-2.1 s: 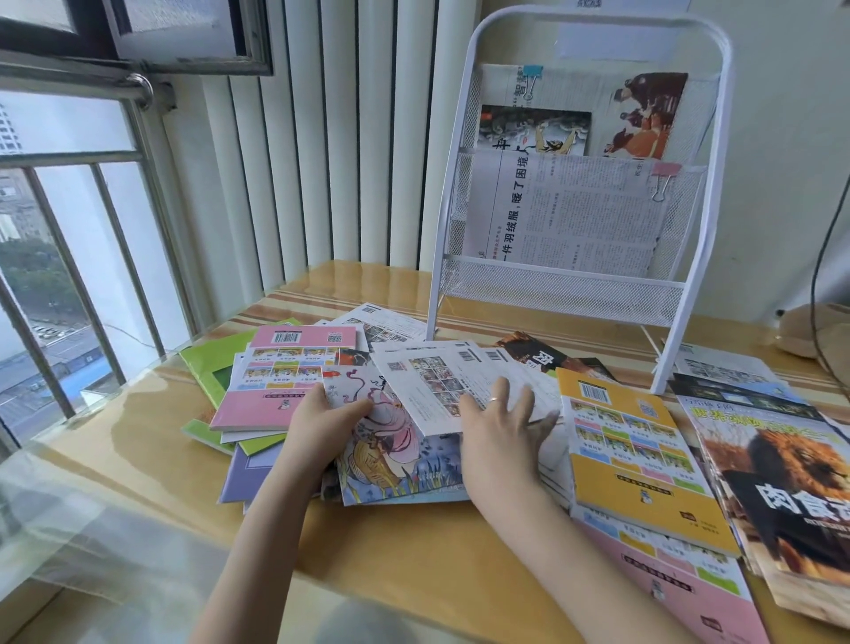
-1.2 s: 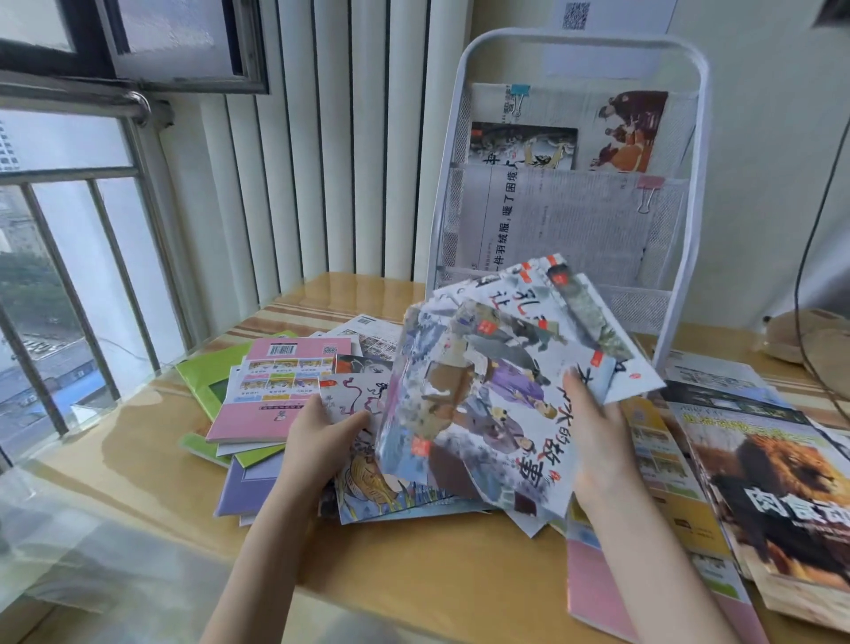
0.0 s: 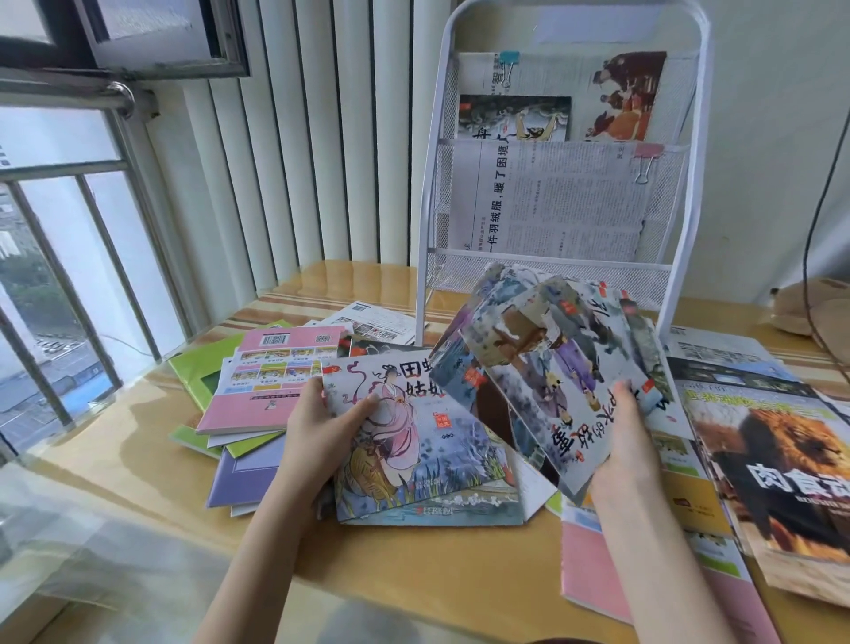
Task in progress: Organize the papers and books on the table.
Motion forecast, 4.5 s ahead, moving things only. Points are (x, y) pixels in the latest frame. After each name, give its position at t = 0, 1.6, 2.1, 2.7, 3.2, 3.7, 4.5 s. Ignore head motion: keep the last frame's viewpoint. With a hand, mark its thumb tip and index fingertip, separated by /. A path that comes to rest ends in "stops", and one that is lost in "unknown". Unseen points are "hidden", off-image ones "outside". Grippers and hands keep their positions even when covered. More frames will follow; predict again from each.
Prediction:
stack of Chinese picture storybooks: (551, 372) (591, 368) (570, 375) (547, 382) (489, 434) (428, 459) (437, 467)
storybook with snail maiden cover: (405, 436) (461, 461) (461, 461) (461, 461) hidden hidden hidden
Shennong storybook with man on gray cover: hidden hidden hidden hidden (599, 368) (599, 368) (512, 391)
left hand: (378, 395)/(350, 392) (374, 379)/(363, 383) (353, 391)/(350, 401) (448, 417)/(420, 424) (426, 476)/(475, 502) (378, 410)/(355, 423) (388, 440)/(379, 439)
right hand: (610, 369)/(596, 391) (628, 368)/(615, 369) unknown

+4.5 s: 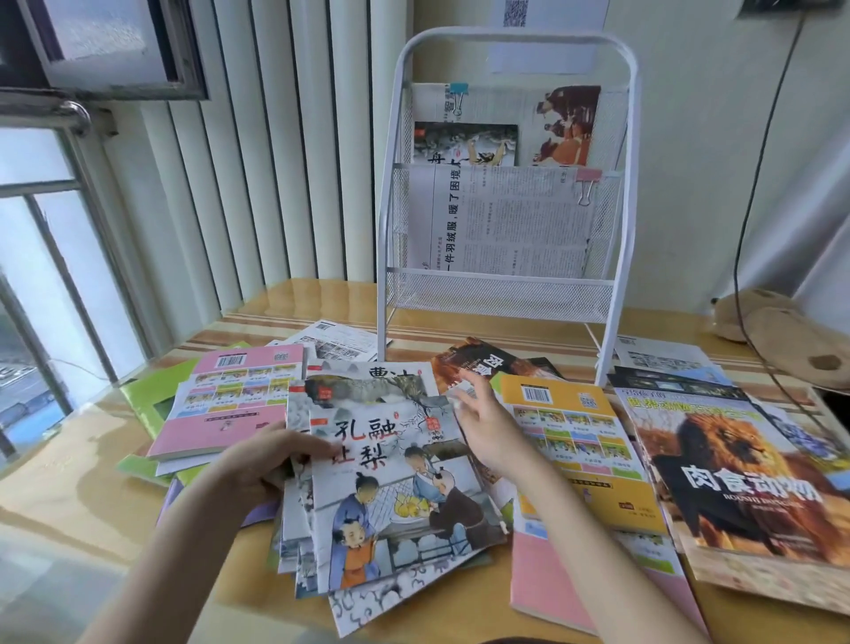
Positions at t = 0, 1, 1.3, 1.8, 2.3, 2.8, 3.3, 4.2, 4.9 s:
stack of Chinese picture storybooks: (392, 485) (366, 484) (353, 496) stops
Shennong storybook with man on gray cover: (467, 405) (474, 343) (352, 456) (346, 477) stops
lion cover magazine: (485, 364) (485, 364) (485, 364) (485, 364) (451, 370) (473, 374) (454, 373) (433, 418) (441, 406)
green-edged illustrated booklet: hidden (478, 448) (478, 448) (497, 448) (519, 524) stops
left hand: (343, 460)/(334, 460) (317, 450)/(304, 444) (288, 407)/(297, 437) (320, 442)/(310, 438) (319, 437)/(309, 432) (320, 437)/(309, 434) (320, 439)/(310, 434) (321, 435)/(310, 432) (326, 432)/(315, 430)
right hand: (458, 400)/(458, 369) (499, 319)/(507, 310) (335, 517)/(336, 503) (446, 426)/(440, 409) (463, 412)/(480, 427) (489, 405)/(491, 383) (494, 408)/(503, 417) (470, 383)/(477, 371) (467, 397)/(489, 353)

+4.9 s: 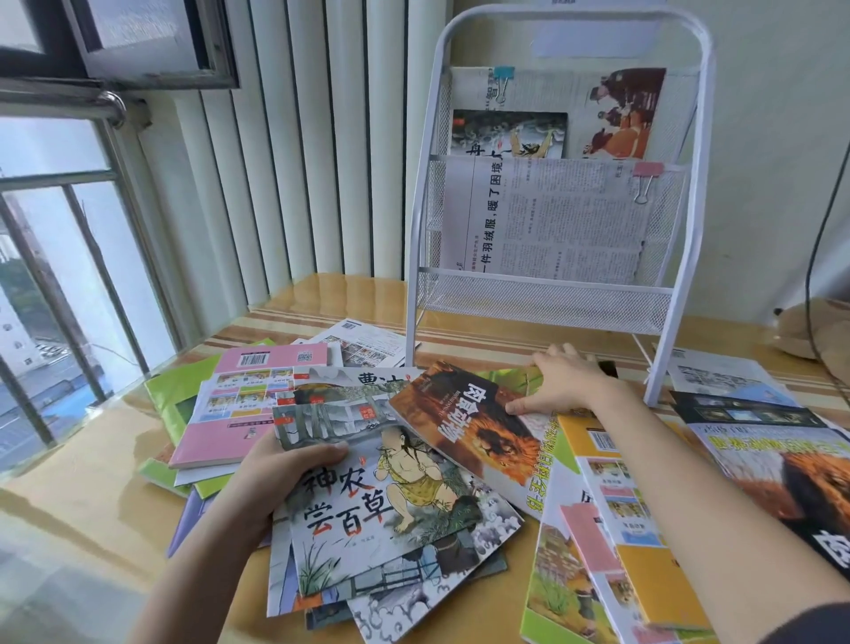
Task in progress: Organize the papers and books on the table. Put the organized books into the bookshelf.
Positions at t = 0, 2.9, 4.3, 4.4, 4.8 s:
stack of Chinese picture storybooks: (385, 518) (370, 501) (470, 333) (471, 340) (476, 346)
Shennong storybook with man on gray cover: (372, 494) (360, 472) (467, 349) (467, 351) (473, 358)
lion cover magazine: (478, 425) (840, 531) stops
yellow booklet: (631, 518) (731, 566) (667, 514) stops
pink booklet with thumbnail grid: (611, 578) outside (582, 543) stops
green-edged illustrated booklet: (564, 564) (589, 630) (561, 553) stops
left hand: (351, 446)/(340, 443) (338, 449)/(316, 449) (454, 356)/(421, 323) (456, 365)/(422, 336) (462, 380)/(421, 346)
right hand: (501, 410)/(525, 361) (522, 539)/(512, 483) (498, 354)/(534, 326) (495, 363)/(535, 335) (492, 352)/(529, 327)

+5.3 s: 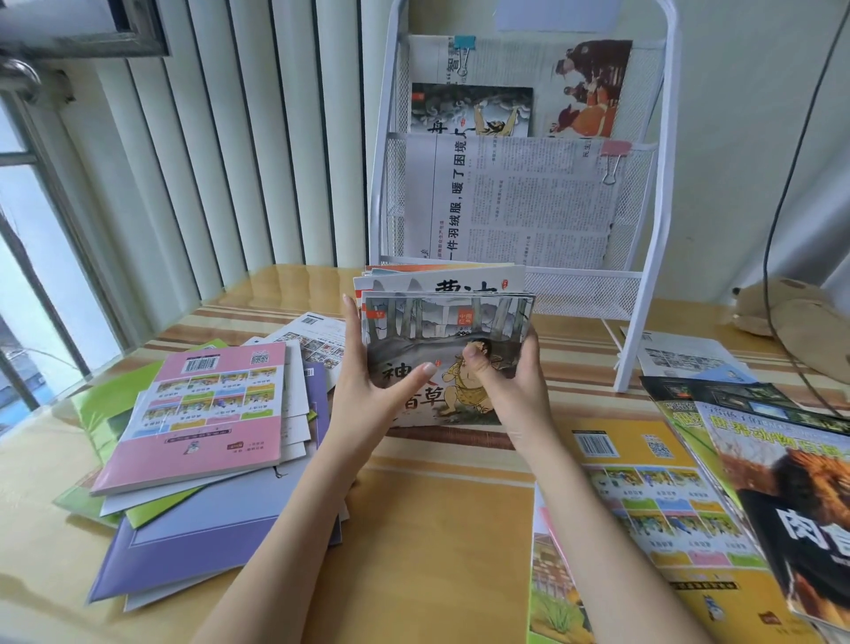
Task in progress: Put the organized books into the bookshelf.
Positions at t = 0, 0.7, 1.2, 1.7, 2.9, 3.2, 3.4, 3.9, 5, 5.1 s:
Shennong storybook with man on gray cover: (445, 359) (448, 359) (439, 357) (430, 341) stops
pink booklet with barcode: (199, 414) (199, 414) (199, 414) (199, 414) (196, 422) (174, 420) (196, 409) (175, 409) (152, 374) (169, 388)
bunch of storybooks with yellowish cover: hidden hidden hidden hidden (300, 409) (271, 412) (281, 407) (264, 394) (266, 323) (285, 311)
left hand: (436, 365)/(351, 291) (441, 372)/(363, 300) (431, 368)/(370, 304) (417, 366)/(356, 321) (292, 441)/(253, 396) (223, 393)/(236, 372) (178, 394)/(199, 373) (193, 466)/(216, 402) (118, 410)/(112, 400) (174, 423)/(164, 430)
right hand: (461, 341)/(508, 300) (470, 349)/(496, 325) (467, 358)/(486, 349) (457, 346)/(483, 353) (298, 408)/(306, 392) (284, 398)/(288, 389) (296, 391)/(295, 384) (262, 394)/(279, 405) (319, 366)/(314, 359) (331, 358)/(324, 348)

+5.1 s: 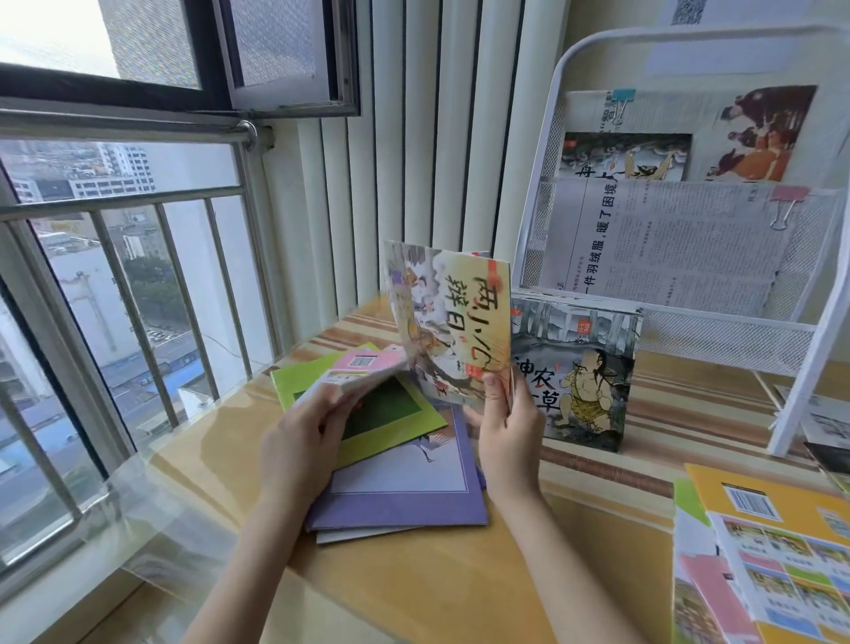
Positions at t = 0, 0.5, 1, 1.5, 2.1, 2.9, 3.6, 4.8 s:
pink booklet with barcode: (352, 376) (368, 369) (384, 361) stops
bunch of storybooks with yellowish cover: (452, 325) (379, 393) (326, 394) (329, 395) (326, 394) (330, 393) (321, 427) (298, 402)
storybooks with gray-purple cowherd cover: (462, 357) (462, 357) (452, 350) (431, 342) (433, 327) (432, 285) (345, 394) (291, 389)
purple booklet: (402, 473) (402, 473) (402, 473) (402, 473) (402, 473) (402, 473) (402, 473) (404, 450)
left hand: (354, 404)/(344, 408) (312, 355)/(355, 381) (304, 391)/(294, 382) (303, 393)/(292, 378) (302, 394)/(295, 380) (299, 394)/(280, 382) (267, 395)/(288, 389) (283, 395)/(262, 392)
right hand: (487, 370)/(478, 361) (434, 379)/(445, 368) (450, 372)/(465, 370) (446, 361)/(452, 362) (444, 351)/(439, 360) (451, 300)/(450, 315) (372, 429)/(335, 394) (428, 368)/(441, 374)

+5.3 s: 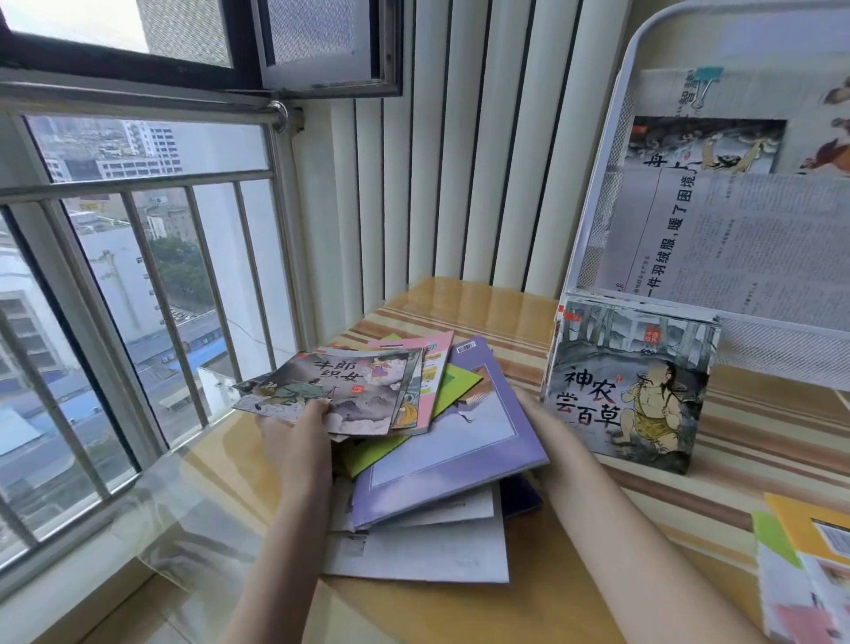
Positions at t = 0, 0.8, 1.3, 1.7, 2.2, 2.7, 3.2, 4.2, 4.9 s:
bunch of storybooks with yellowish cover: (339, 398) (351, 404) (354, 398) (489, 415) (482, 408) (493, 408) (499, 415) (504, 397) (508, 404)
storybooks with gray-purple cowherd cover: (329, 389) (344, 392) (348, 390) (490, 404) hidden hidden hidden hidden hidden
purple booklet: (449, 438) (483, 463) (438, 546) stops
bunch of white-backed storybooks with crowd cover: (425, 538) (473, 555) (758, 574) outside (605, 488) (635, 522) (638, 540) (629, 554) (591, 588)
left hand: (319, 398)/(295, 404) (332, 401)/(307, 395) (347, 397)/(317, 406) (465, 412)/(445, 406) (452, 426)/(505, 421) (469, 427)/(464, 431) (511, 478)/(493, 470) (506, 474)/(522, 471) (452, 417)/(476, 411)
right hand: (491, 390)/(471, 407) (522, 432)/(512, 435) (672, 431)/(664, 418) outside (502, 502)/(504, 428) (555, 531)/(555, 461) (553, 537)/(566, 457) (591, 501)/(650, 449) (544, 557)/(611, 433)

